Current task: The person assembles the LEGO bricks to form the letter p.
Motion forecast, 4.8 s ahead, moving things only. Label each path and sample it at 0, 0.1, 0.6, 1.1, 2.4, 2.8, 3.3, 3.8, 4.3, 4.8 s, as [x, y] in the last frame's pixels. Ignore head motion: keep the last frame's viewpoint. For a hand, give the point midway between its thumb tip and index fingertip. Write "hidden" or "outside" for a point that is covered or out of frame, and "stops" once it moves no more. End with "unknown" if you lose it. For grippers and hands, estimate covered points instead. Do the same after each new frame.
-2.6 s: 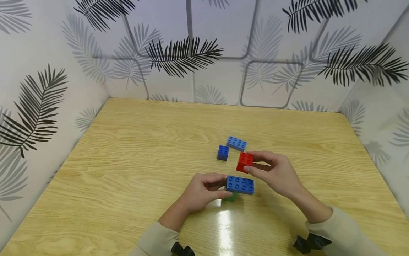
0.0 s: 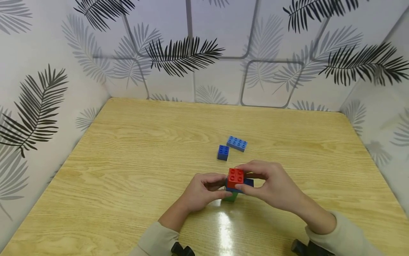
right hand: [232, 175] [232, 176] [231, 176] [233, 176] [242, 166] [242, 163] [237, 160] [234, 154] [231, 151] [226, 149]

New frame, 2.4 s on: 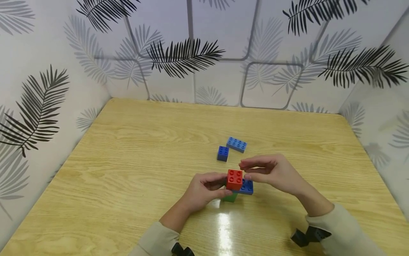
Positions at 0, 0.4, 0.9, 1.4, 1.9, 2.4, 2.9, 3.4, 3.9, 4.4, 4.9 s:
dark blue square brick: [222, 154] [222, 154] [222, 154] [222, 154] [222, 154] [222, 154] [224, 152] [224, 152] [224, 152] [227, 152] [231, 154]
right hand: [242, 167] [242, 164] [237, 160] [233, 155] [231, 152] [226, 150] [223, 150] [221, 151] [222, 150] [224, 150] [228, 151]

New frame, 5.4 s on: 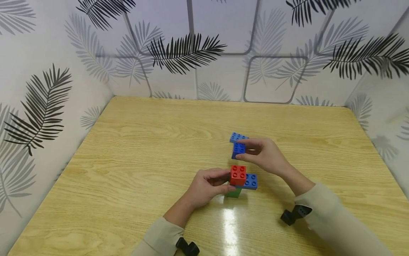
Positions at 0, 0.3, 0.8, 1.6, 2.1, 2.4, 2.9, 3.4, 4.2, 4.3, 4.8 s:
dark blue square brick: [238, 151] [242, 151] [250, 154] [255, 157] [258, 161] [260, 165] [260, 169] [262, 170] [261, 175] stops
right hand: [235, 148] [238, 148] [246, 150] [251, 154] [254, 157] [256, 161] [256, 165] [257, 166] [255, 172] stops

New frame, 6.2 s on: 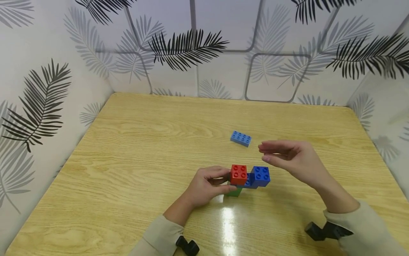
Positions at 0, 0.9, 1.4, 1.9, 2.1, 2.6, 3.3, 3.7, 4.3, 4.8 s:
right hand: [259, 150] [251, 148] [250, 145] [248, 142] [247, 141] stops

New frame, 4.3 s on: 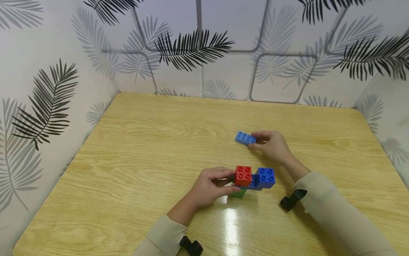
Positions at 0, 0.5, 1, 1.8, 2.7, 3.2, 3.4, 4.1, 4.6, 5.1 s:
light blue long brick: [246, 139] [248, 140] [248, 143] [248, 146] [250, 149] [252, 149] [252, 152] [253, 157] [254, 163] [254, 168]
right hand: [248, 140] [250, 140] [250, 143] [251, 146] [253, 150] [255, 150] [256, 152] [258, 155] [259, 160] [259, 166]

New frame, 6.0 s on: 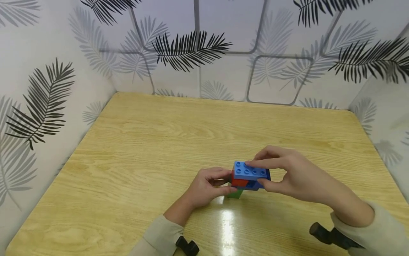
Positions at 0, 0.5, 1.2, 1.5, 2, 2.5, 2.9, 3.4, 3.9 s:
red square brick: [238, 181] [238, 181] [238, 181] [238, 181] [238, 180] [241, 173] [242, 159] [238, 141] [235, 143]
dark blue square brick: [264, 178] [264, 178] [264, 178] [264, 178] [265, 174] [264, 170] [264, 159] [255, 143] [252, 144]
light blue long brick: [250, 170] [249, 170] [249, 171] [249, 172] [249, 171] [248, 162] [249, 146] [244, 131] [241, 134]
green and blue brick stack: [239, 190] [239, 190] [239, 190] [239, 190] [238, 190] [238, 184] [239, 173] [236, 162] [235, 164]
left hand: [235, 177] [234, 177] [234, 178] [234, 178] [233, 180] [233, 174] [235, 163] [233, 151] [231, 152]
right hand: [251, 170] [245, 170] [244, 171] [245, 171] [254, 169] [262, 166] [261, 153] [254, 140] [250, 143]

